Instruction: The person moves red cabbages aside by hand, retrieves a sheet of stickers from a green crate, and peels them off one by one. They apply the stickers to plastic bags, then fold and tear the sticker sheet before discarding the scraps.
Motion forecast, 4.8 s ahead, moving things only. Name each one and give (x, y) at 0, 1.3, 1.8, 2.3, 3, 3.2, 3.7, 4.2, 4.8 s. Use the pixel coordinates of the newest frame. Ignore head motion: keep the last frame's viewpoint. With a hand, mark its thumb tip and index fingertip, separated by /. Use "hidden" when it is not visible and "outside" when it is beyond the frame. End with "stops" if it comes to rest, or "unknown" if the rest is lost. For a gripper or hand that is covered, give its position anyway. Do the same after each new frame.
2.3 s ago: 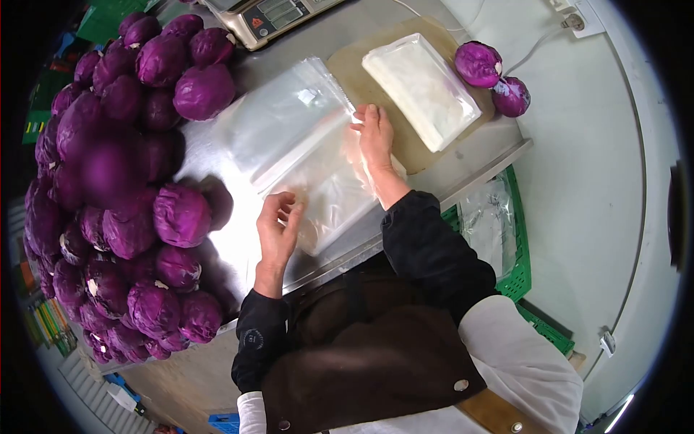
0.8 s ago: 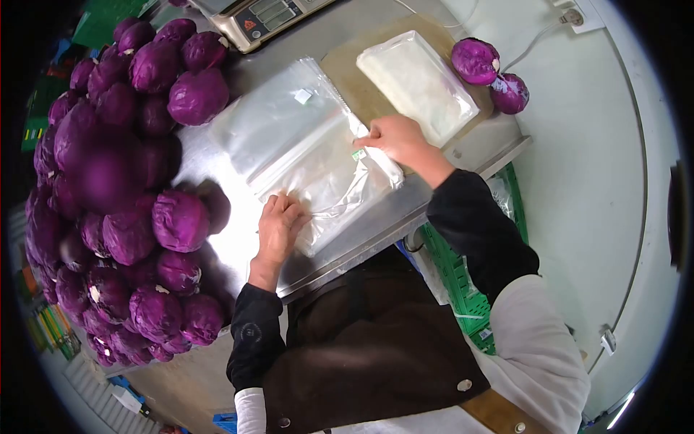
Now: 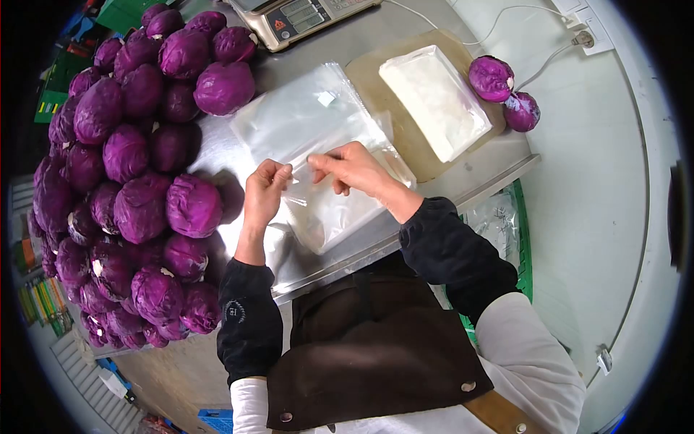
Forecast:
white sheet of green stickers: (494, 226) (494, 226) (494, 226) (494, 226) (494, 226) (485, 244) (489, 254) (533, 351) (434, 299)
narrow white backing strip: (300, 170) (305, 319) (247, 325) (222, 300) hidden hidden hidden hidden hidden
left hand: (290, 166)/(289, 178) (242, 309)/(268, 298) (250, 318)/(258, 320) (219, 297)/(224, 291) (438, 288)/(447, 273) (466, 282)/(481, 266) (462, 284)/(478, 262) (490, 316)/(501, 289) (416, 297)/(415, 290)
right hand: (313, 159)/(319, 176) (323, 325)/(321, 317) (290, 342)/(282, 324) (321, 346)/(324, 343) (507, 292)/(510, 291) (506, 292)/(503, 286) (510, 295)/(511, 294) (552, 356)/(554, 352) (502, 327)/(499, 314)

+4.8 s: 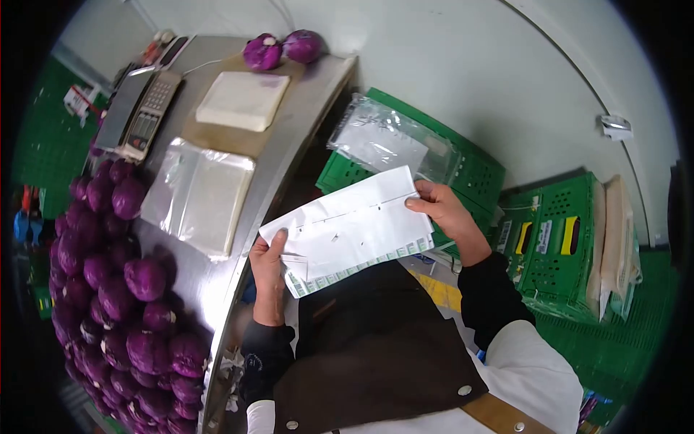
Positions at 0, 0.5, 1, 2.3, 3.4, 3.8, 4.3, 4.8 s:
white sheet of green stickers: (347, 231) (309, 247) (303, 246) (287, 269) (272, 289) (269, 301) (285, 288) (288, 268)
left hand: (284, 232)/(286, 228) (236, 277)/(238, 263) (243, 278)/(232, 267) (243, 312)/(219, 292) (244, 340)/(237, 335) (231, 347)/(226, 344) (251, 330)/(247, 326) (238, 283)/(227, 278)
right hand: (411, 194)/(404, 187) (345, 197)/(346, 198) (343, 209)/(337, 174) (315, 231)/(297, 186) (321, 272)/(313, 268) (315, 267)/(303, 252) (247, 272)/(230, 265) (256, 242)/(238, 231)

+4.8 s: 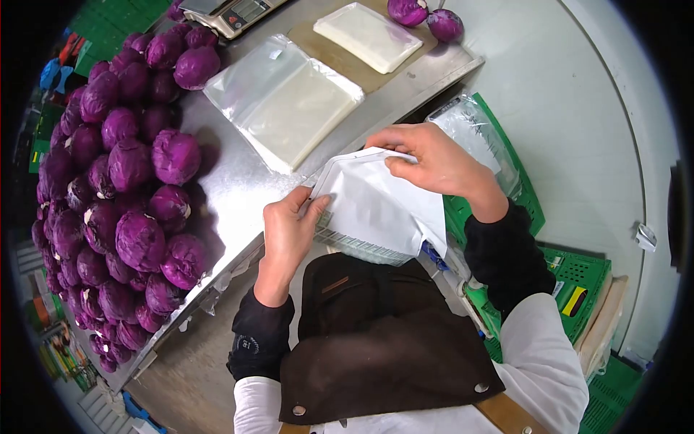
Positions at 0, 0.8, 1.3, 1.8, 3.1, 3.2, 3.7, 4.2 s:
white sheet of green stickers: (374, 212) (353, 237) (321, 270) (301, 295) (283, 399) (277, 400) (294, 416) (318, 424)
torn piece of white backing paper: hidden hidden (376, 239) (401, 240) (294, 314) (282, 329) (282, 337) (315, 351)
left hand: (327, 202)/(311, 192) (340, 213)/(338, 207) (307, 234)/(302, 231) (230, 277)/(230, 278) (265, 416)/(270, 414) (260, 418)/(263, 416) outside outside
right hand: (395, 168)/(375, 148) (351, 205)/(349, 198) (390, 214)/(382, 209) (429, 194)/(425, 190) (261, 309)/(261, 305) (256, 334)/(255, 330) (259, 348)/(262, 348) (291, 375)/(293, 377)

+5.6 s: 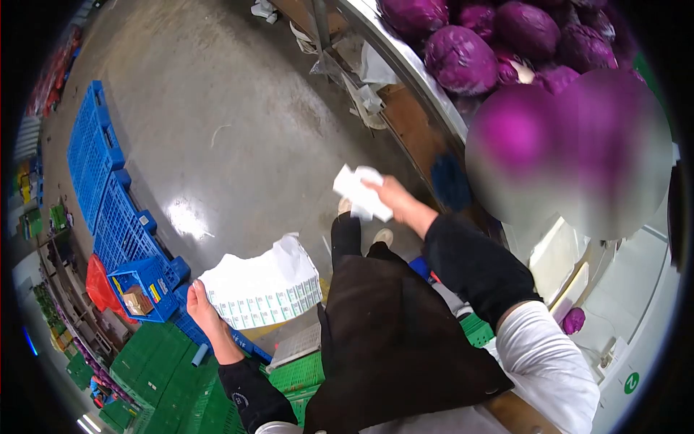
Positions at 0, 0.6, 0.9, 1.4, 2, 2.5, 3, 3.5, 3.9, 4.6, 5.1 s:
white sheet of green stickers: (264, 288) (287, 262) (296, 257) (297, 250) (302, 249) (306, 234) (320, 229) (453, 260) (530, 309) (565, 323) (568, 318)
torn piece of white backing paper: (362, 192) (371, 59) (381, 87) (377, 90) (377, 90) hidden hidden hidden hidden hidden hidden
blank white backing sheet: (376, 65) (376, 65) (376, 65) (359, 48) (355, 56) (355, 56) hidden hidden hidden hidden hidden
left hand: (196, 282)/(205, 283) (238, 248)/(244, 252) (253, 240)/(257, 246) (261, 234)/(264, 240) (264, 231)/(269, 237) (266, 218)/(271, 220) (250, 204)/(262, 207) (454, 222)/(458, 176) (541, 281)/(551, 264) (576, 303)/(585, 287) (582, 290)/(592, 282)
right hand: (361, 185)/(358, 188) (371, 64)/(387, 49) (364, 74)/(361, 65) (374, 60)/(373, 54) (355, 73)/(356, 62) (353, 85)/(355, 74) (391, 211)/(386, 188) (445, 256)/(459, 221) (535, 298)/(549, 271) (572, 313)/(576, 306) (577, 305)/(581, 297)

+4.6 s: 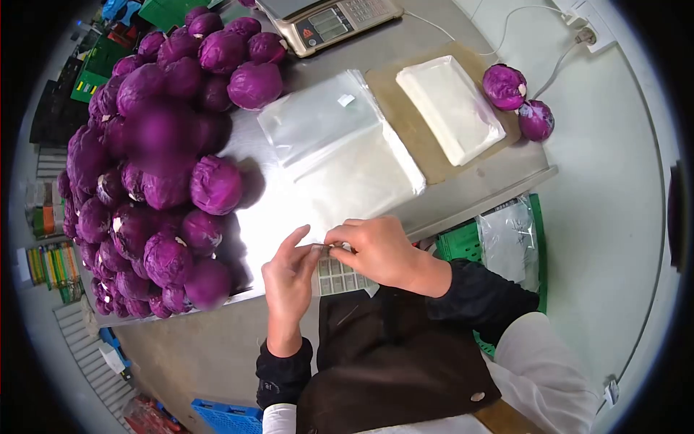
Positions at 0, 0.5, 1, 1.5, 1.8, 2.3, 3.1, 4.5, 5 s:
white sheet of green stickers: (343, 276) (347, 258) (318, 257) (307, 267) (307, 261) (315, 258) (293, 252) (270, 303) (270, 244)
clear plastic bag: hidden hidden hidden hidden hidden (348, 186) (356, 182) (315, 117) (317, 119)
narrow strip of green stickers: hidden hidden hidden hidden (291, 230) (398, 172) (420, 150) hidden hidden
left hand: (315, 254)/(302, 228) (317, 221)/(312, 192) (285, 222)/(276, 194) (272, 242)/(251, 218) (277, 231)/(277, 225) (264, 195)/(274, 191) (286, 173)/(292, 176) (266, 197)/(272, 201) (197, 205)/(209, 205)
right hand: (338, 253)/(332, 242) (343, 227)/(338, 210) (304, 227)/(303, 217) (294, 241)/(286, 227) (300, 237)/(297, 232) (391, 156)/(399, 163) (432, 136)/(427, 140) (372, 115)/(376, 117) (342, 226)/(333, 229)

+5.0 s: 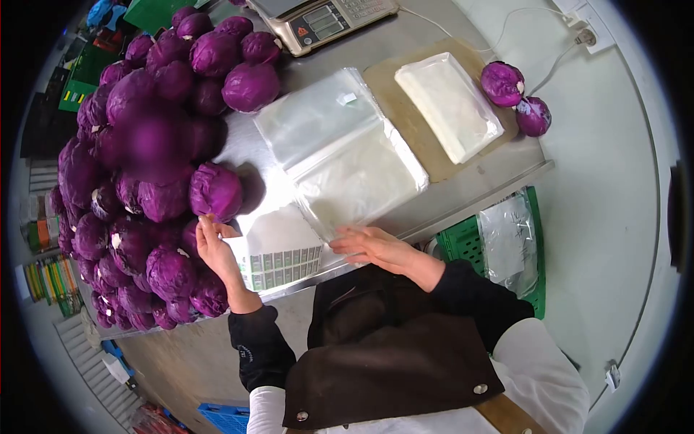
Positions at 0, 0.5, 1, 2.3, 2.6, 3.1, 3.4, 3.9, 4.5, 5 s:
white sheet of green stickers: (278, 252) (323, 221) (342, 226) (342, 254) (352, 248) (362, 268) (354, 280) (356, 286) (344, 266) (341, 259)
narrow strip of green stickers: hidden hidden hidden hidden hidden hidden hidden (350, 254) (401, 190) (404, 167)
left hand: (199, 217)/(211, 216) (260, 242)/(255, 226) (276, 253)/(263, 234) (267, 259)/(268, 256) (278, 238)/(263, 232) (322, 264)/(317, 264) (321, 270)/(318, 272) (329, 268)/(328, 267) (309, 227)/(317, 230) (330, 219)/(322, 206)
right hand: (350, 231)/(339, 233) (368, 213)/(368, 184) (401, 202)/(396, 184) (404, 226)/(402, 220) (395, 238)/(389, 232) (396, 237)/(396, 235) (394, 248)/(399, 249) (355, 259)/(362, 253) (394, 184)/(397, 182) (396, 149)/(412, 152)

